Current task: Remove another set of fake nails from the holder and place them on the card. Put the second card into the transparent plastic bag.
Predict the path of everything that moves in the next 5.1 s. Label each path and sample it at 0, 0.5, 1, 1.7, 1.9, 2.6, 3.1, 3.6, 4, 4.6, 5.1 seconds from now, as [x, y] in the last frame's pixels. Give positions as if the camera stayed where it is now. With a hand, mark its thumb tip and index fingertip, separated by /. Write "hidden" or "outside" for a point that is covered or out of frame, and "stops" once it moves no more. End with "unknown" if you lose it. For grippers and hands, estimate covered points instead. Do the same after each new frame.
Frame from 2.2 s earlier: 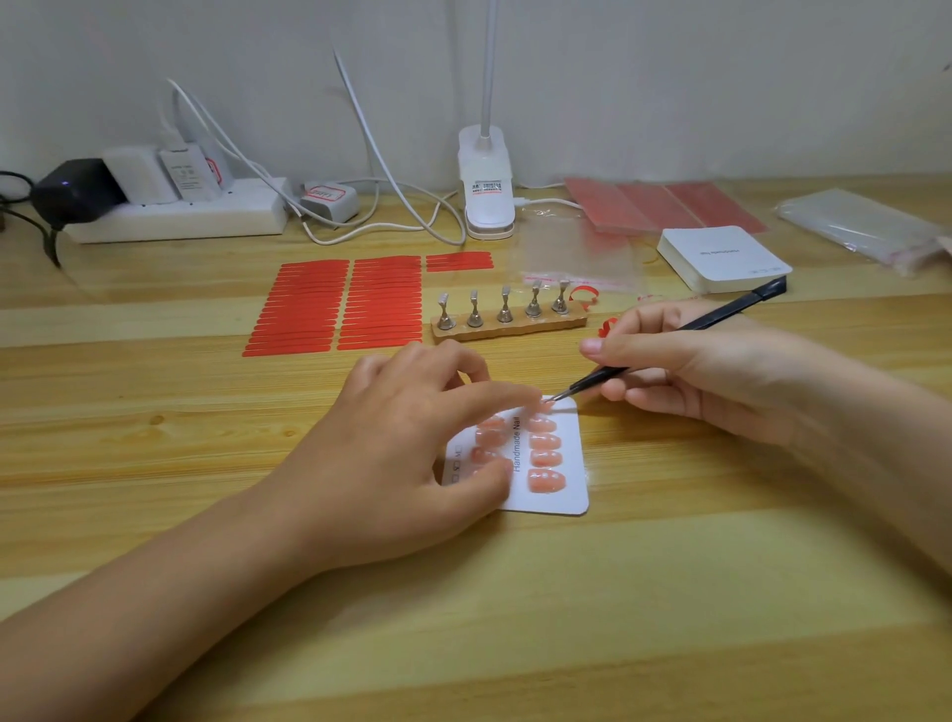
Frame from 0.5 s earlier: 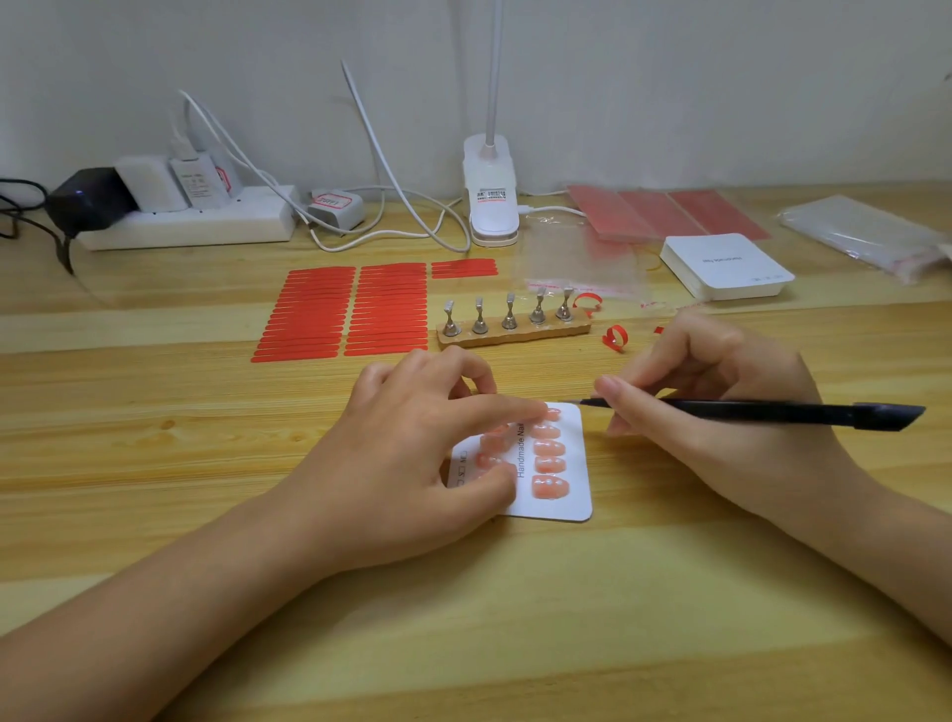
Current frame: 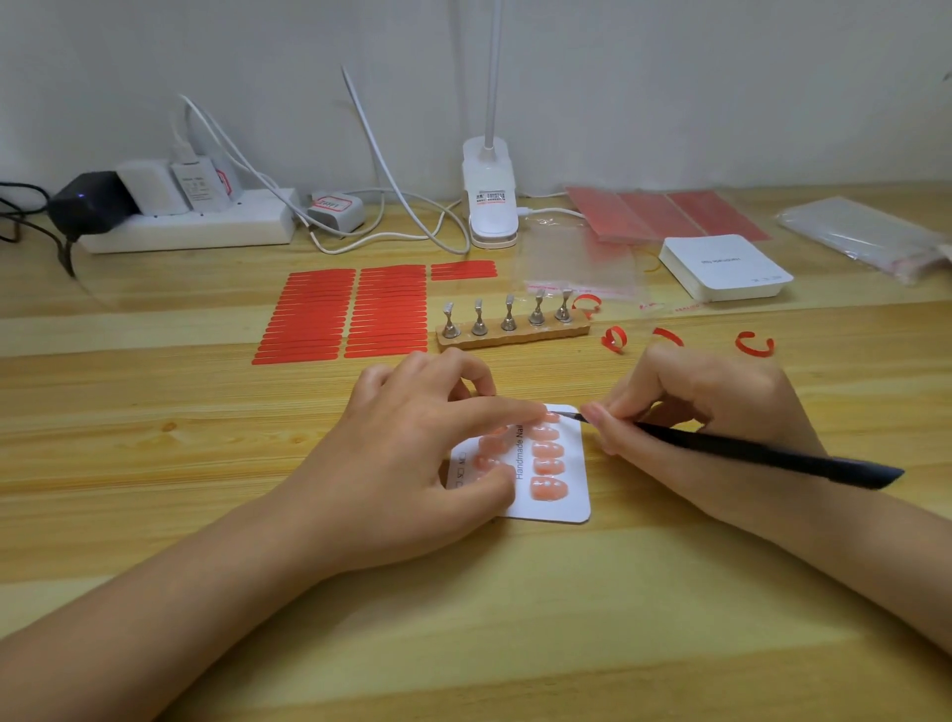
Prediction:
white card with pink fake nails: [525, 463] [526, 460] [575, 437] stops
black tweezers: [729, 447] [766, 422] [776, 345] [714, 367] [702, 368] [712, 379] stops
transparent plastic bag: [582, 260] [582, 260] [582, 260] [582, 260] [601, 266] [573, 267] [583, 265] [668, 172] [620, 218] [460, 397] [424, 446]
left hand: [515, 463]/[565, 411] [518, 466]/[568, 360] [543, 412]/[544, 399] [550, 254]/[594, 281] [561, 266]/[595, 273] [547, 241]/[588, 233] [586, 266]/[589, 240] [557, 260]/[594, 244] [671, 174]/[614, 175] [462, 371]/[460, 376] [426, 405]/[476, 336]
right hand: [570, 402]/[609, 418] [601, 364]/[630, 372] [704, 347]/[743, 344] [670, 371]/[670, 365] [664, 365]/[657, 364] [618, 258]/[608, 269] [582, 244]/[600, 252] [756, 81]/[758, 104] [700, 116]/[678, 144] [481, 320]/[500, 308] [412, 403]/[473, 414]

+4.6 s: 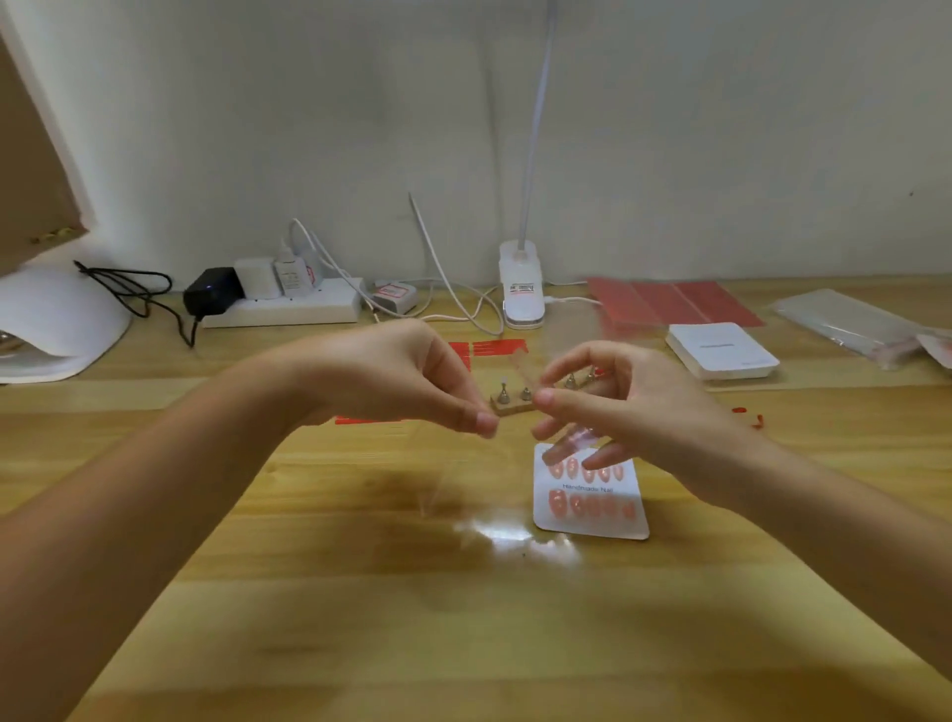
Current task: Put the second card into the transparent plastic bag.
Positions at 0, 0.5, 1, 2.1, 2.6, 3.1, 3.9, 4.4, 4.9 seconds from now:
white card with pink fake nails: [589, 490] [589, 490] [589, 490] [615, 483] [577, 475] [554, 466] [463, 489] [445, 476] [440, 465]
transparent plastic bag: [498, 454] [463, 493] [474, 495] [492, 497] [480, 494] [479, 501] [467, 491] [448, 484] [448, 475]
left hand: [506, 435]/[501, 437] [478, 458]/[512, 407] [470, 513]/[490, 442] [469, 497]/[494, 453] [471, 499]/[496, 455] [473, 495]/[500, 449] [477, 507]/[492, 438] [460, 481]/[486, 426] [478, 489]/[521, 453]
right hand: [518, 399]/[531, 389] [464, 457]/[510, 467] [461, 462]/[510, 480] [656, 484]/[648, 485] [590, 445]/[590, 463] [574, 442]/[563, 448] [496, 478]/[472, 488] [486, 484]/[445, 480] [489, 550]/[472, 545]

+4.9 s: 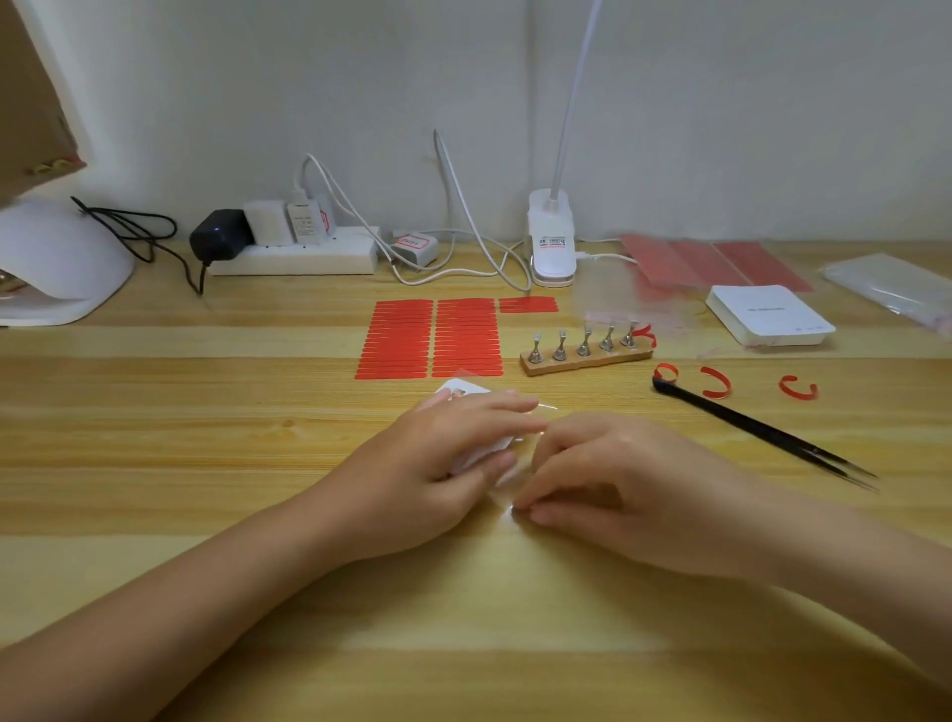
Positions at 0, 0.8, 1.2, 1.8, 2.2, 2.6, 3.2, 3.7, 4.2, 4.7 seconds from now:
white card with pink fake nails: [473, 424] [462, 410] [474, 409] [585, 432] [577, 434] [577, 421] [563, 418] [569, 430] [570, 432] [560, 430]
transparent plastic bag: [483, 435] [478, 417] [499, 418] [595, 466] [589, 464] [587, 453] [570, 435] [570, 436] [572, 435] [563, 434]
thin clear adhesive backing strip: hidden [522, 521] [612, 466] [797, 363] [813, 367] [833, 372] stops
left hand: [515, 451]/[567, 414] [520, 476]/[579, 440] [523, 481]/[581, 441] [573, 492]/[619, 481] [539, 509]/[553, 525] [547, 477]/[540, 477] [537, 444]/[527, 447] [553, 462]/[546, 477] [546, 421]/[522, 462] [537, 414]/[521, 423]
right hand: [526, 515]/[506, 509] [515, 525]/[512, 521] [598, 471]/[624, 490] [780, 331]/[765, 349] [757, 357]/[752, 344] [710, 494]/[653, 473] [630, 453]/[622, 451] [620, 442]/[618, 449] [623, 434]/[636, 459] [596, 436]/[628, 452]

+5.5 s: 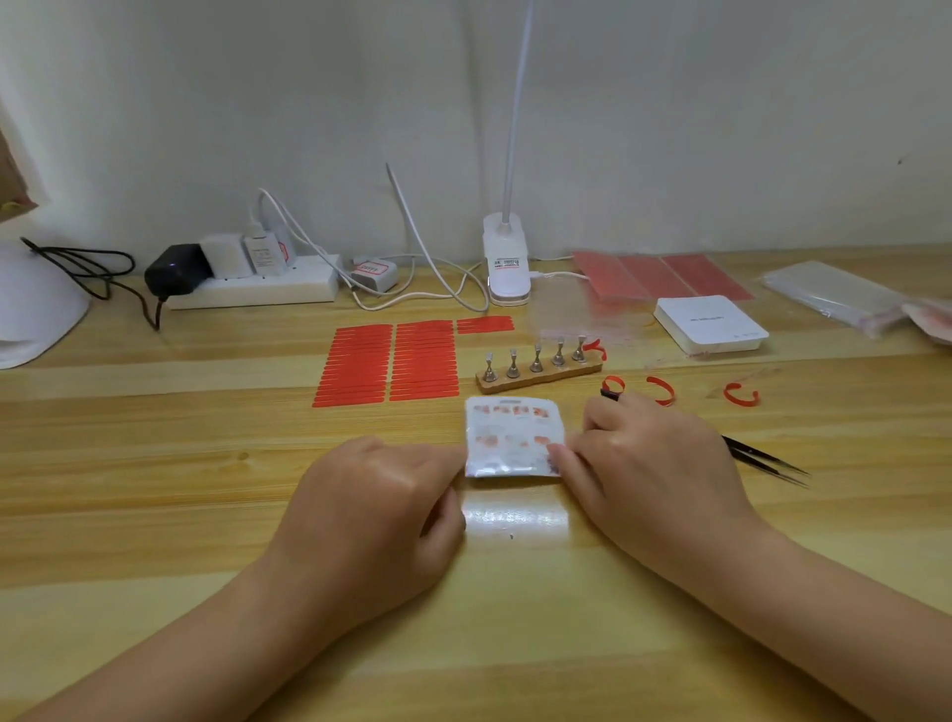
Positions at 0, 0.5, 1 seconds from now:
white card with pink fake nails: [515, 436] [534, 424] outside
transparent plastic bag: [515, 439] [534, 426] outside
left hand: [445, 486]/[443, 502] [472, 504]/[503, 453] [499, 490]/[515, 432]
right hand: [561, 444]/[604, 480] [555, 472]/[601, 462] [928, 202]/[928, 210]

